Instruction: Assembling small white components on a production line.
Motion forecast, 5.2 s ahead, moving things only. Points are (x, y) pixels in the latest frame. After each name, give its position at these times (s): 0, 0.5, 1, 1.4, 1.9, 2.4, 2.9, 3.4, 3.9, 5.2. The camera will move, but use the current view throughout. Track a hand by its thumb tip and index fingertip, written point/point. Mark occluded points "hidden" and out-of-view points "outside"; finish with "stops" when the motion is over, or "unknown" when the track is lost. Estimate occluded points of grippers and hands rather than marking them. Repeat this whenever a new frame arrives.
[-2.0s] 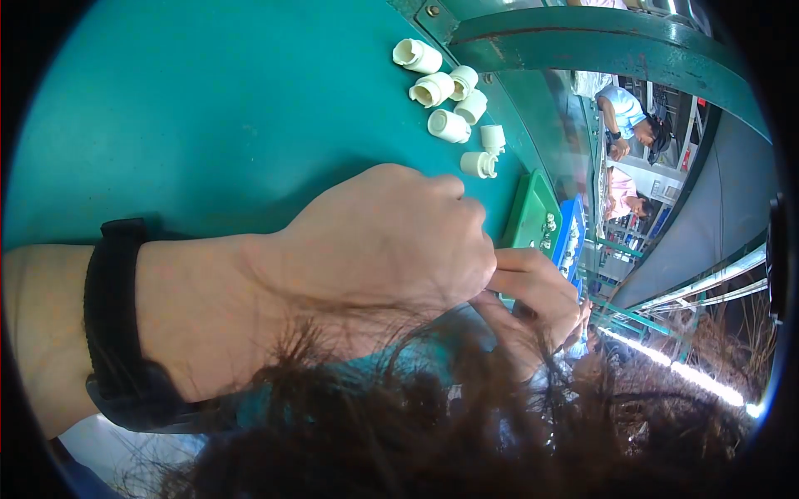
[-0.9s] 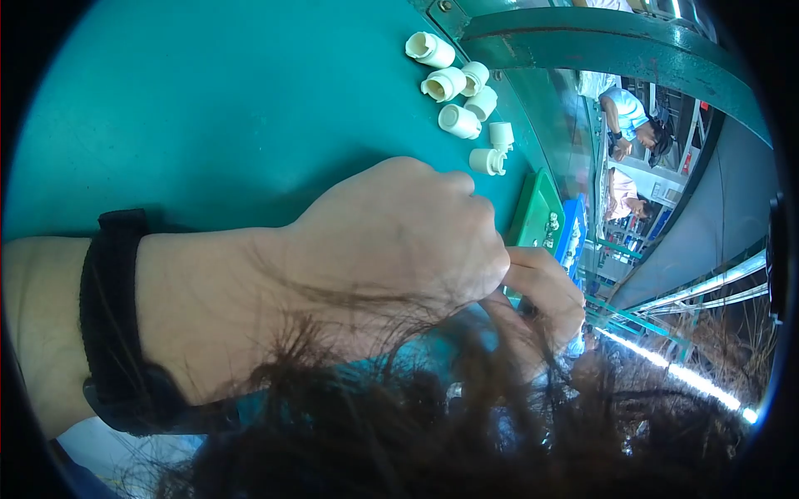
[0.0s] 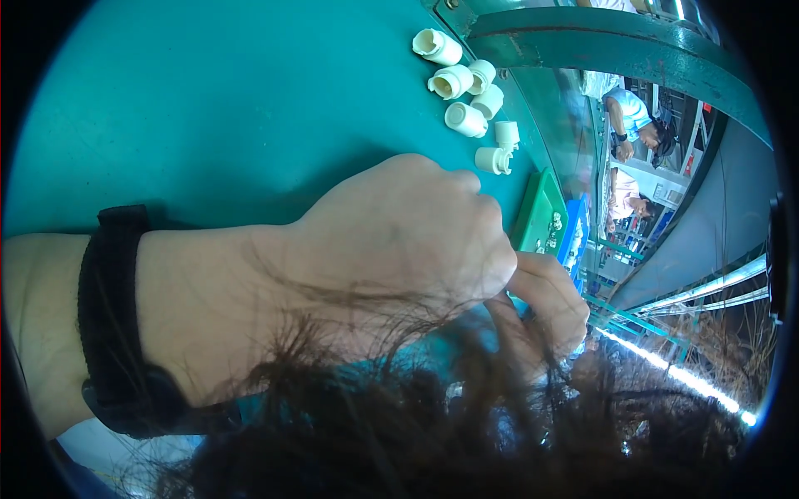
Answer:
white cylindrical socket housing: hidden hidden hidden hidden hidden (451, 280) (474, 283) (479, 324) (467, 319) (428, 322)
small metal contact insert: hidden hidden hidden hidden hidden (482, 279) (502, 290) (503, 327) (501, 324) (484, 333)
left hand: (443, 272)/(429, 264) (436, 274)/(430, 266) (436, 274)/(436, 261) (442, 275)/(436, 261) (428, 282)/(432, 262) (438, 300)/(460, 271) (455, 295)/(503, 269) (448, 336)/(526, 317) (436, 332)/(507, 308) (414, 340)/(428, 295)
right hand: (473, 297)/(489, 275) (471, 301)/(482, 284) (469, 288)/(482, 265) (472, 289)/(488, 265) (476, 281)/(486, 263) (489, 285)/(488, 268) (506, 296)/(513, 274) (498, 339)/(518, 318) (502, 336)/(514, 325) (482, 337)/(500, 302)

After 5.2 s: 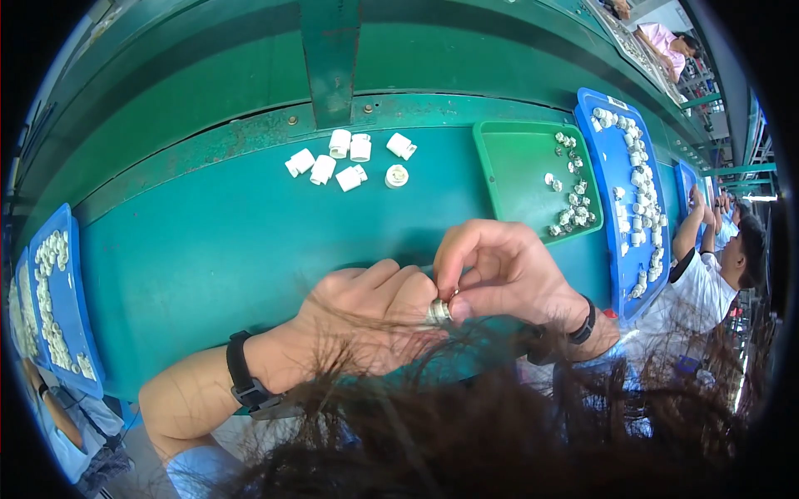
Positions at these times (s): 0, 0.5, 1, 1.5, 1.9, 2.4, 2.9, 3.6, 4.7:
white cylindrical socket housing: (434, 313) (437, 325) (438, 322) (439, 340) (429, 323) (412, 322) (400, 230) (357, 105) (271, 123)
small metal contact insert: (446, 308) (443, 316) (446, 314) (443, 314) (441, 314) (429, 309) (409, 219) (356, 92) hidden
left hand: (433, 330)/(419, 295) (436, 341)/(416, 308) (440, 339)/(423, 306) (439, 354)/(429, 320) (439, 346)/(420, 309) (443, 348)/(421, 302) (417, 237)/(415, 244) (355, 88)/(384, 113) (341, 152)/(344, 148)
right hand: (450, 312)/(446, 279) (441, 328)/(442, 286) (445, 335)/(442, 285) (441, 344)/(443, 302) (445, 337)/(445, 294) (436, 313)/(431, 296) (418, 213)/(417, 207) (359, 125)/(349, 34) (402, 115)/(386, 53)

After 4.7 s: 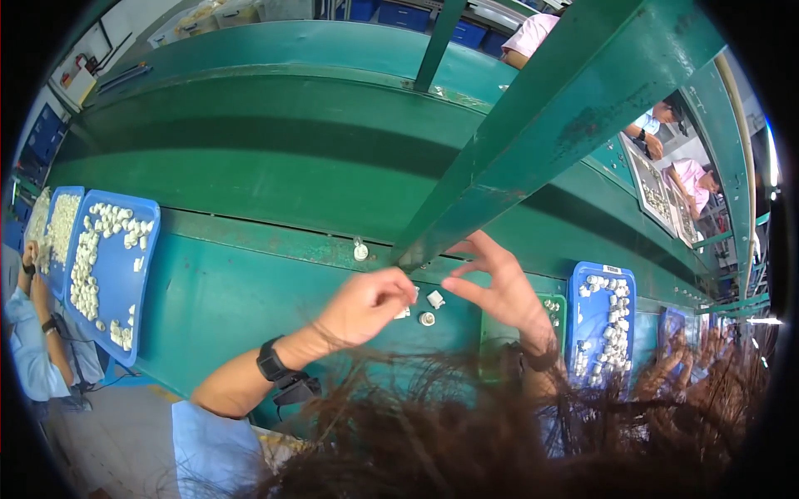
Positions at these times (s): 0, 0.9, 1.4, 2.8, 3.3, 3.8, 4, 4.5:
white cylindrical socket housing: (361, 252) (402, 339) (405, 320) (440, 270) (439, 273) (439, 273) (440, 272) (467, 354)
small metal contact insert: hidden (409, 348) (415, 317) (438, 261) (439, 263) (439, 263) (441, 263) (469, 340)
left hand: (400, 291)/(402, 288) (414, 349)/(414, 318) (421, 340)/(414, 306) (435, 264)/(451, 278) (429, 265)/(455, 282) (428, 261)/(451, 281) (432, 261)/(453, 281) (464, 349)/(476, 363)
right hand: (444, 286)/(448, 237) (406, 353)/(395, 331) (425, 331)/(423, 321) (440, 288)/(433, 245) (438, 284)/(436, 254) (434, 279)/(434, 254) (436, 284)/(436, 252) (470, 372)/(484, 318)

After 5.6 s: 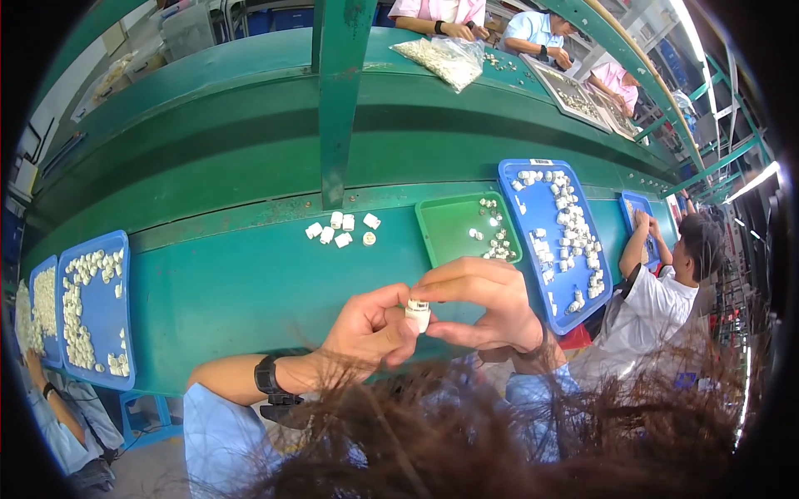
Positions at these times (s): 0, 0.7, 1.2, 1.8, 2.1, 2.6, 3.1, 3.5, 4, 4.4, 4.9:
white cylindrical socket housing: (417, 318) (355, 198) (358, 197) (356, 198) (360, 196) (362, 195) (363, 196) (364, 200) (361, 196) (364, 196) (368, 193)
small metal contact insert: (418, 304) (353, 190) (356, 187) (353, 190) (356, 188) (359, 188) (360, 189) (361, 194) (357, 189) (361, 190) (364, 185)
left hand: (414, 316)/(424, 321) (345, 195)/(371, 204) (347, 193)/(371, 203) (341, 192)/(367, 201) (347, 188)/(370, 200) stops
right hand: (426, 328)/(418, 293) (367, 207)/(362, 171) (355, 213)/(351, 173) (358, 213)/(354, 188) (364, 209)/(360, 187) (361, 209)/(366, 192) (361, 214)/(360, 189) (362, 215)/(360, 189) (361, 211)/(365, 193) (365, 211)/(366, 193) (364, 210)/(365, 186)

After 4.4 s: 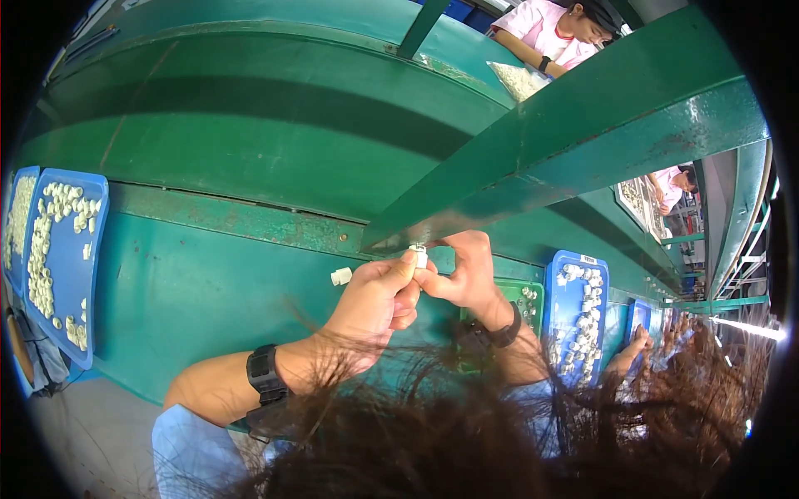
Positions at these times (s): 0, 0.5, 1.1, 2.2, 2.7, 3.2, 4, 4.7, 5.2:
white cylindrical socket housing: (419, 258) (427, 259) (422, 262) (530, 338) hidden hidden hidden hidden hidden
white cylindrical socket housing: hidden hidden hidden (397, 296) (397, 296) (397, 339) (411, 373) hidden hidden
left hand: (410, 246)/(431, 272) (419, 247)/(438, 278) (419, 256)/(436, 278) (415, 331)/(414, 331) (374, 319)/(383, 299) (385, 346)/(402, 333) (398, 392)/(397, 372) (388, 376)/(394, 360) (386, 375)/(397, 367)
right hand: (412, 273)/(419, 247) (414, 276)/(421, 238) (417, 280)/(426, 237) (519, 349)/(535, 332) (522, 321)/(523, 314) (491, 331)/(493, 324) (417, 390)/(419, 381) (418, 378)/(419, 370) (413, 374)/(414, 367)

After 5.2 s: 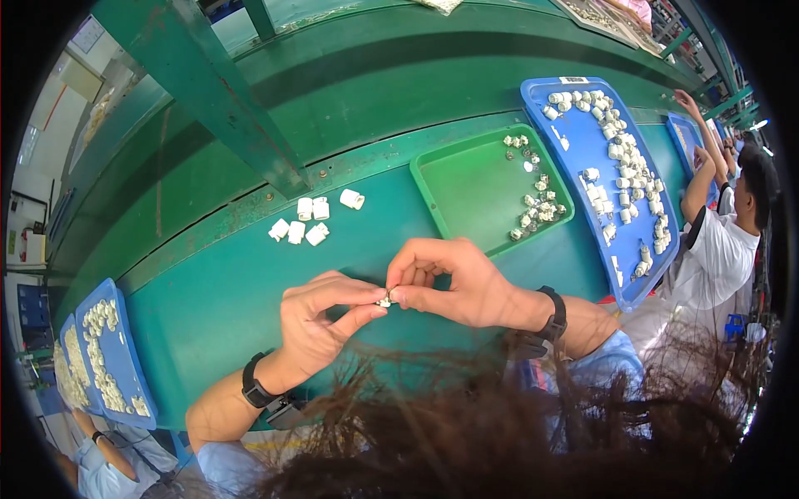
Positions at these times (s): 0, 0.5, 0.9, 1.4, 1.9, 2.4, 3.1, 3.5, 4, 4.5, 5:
white cylindrical socket housing: hidden hidden hidden hidden (393, 294) (393, 306) (391, 307) (388, 312) (387, 318) stops
small metal contact insert: (385, 301) (385, 303) (385, 300) (394, 307) (408, 278) (407, 295) (407, 300) (402, 307) (401, 312) stops
left hand: (378, 312)/(377, 296) (379, 316)/(376, 297) (378, 318)/(371, 297) (388, 324)/(379, 305) (394, 310)/(384, 281) (397, 318)/(397, 294) (397, 324)/(392, 296) (394, 328)/(385, 300) (395, 335)/(385, 309) stops
right hand: (396, 297)/(394, 287) (394, 298)/(388, 287) (400, 303)/(388, 283) (404, 316)/(396, 299) (417, 284)/(410, 269) (417, 299)/(408, 284) (419, 305)/(406, 292) (417, 307)/(406, 297) (416, 317)/(412, 306) (415, 321)/(411, 307) (419, 325)/(413, 313)

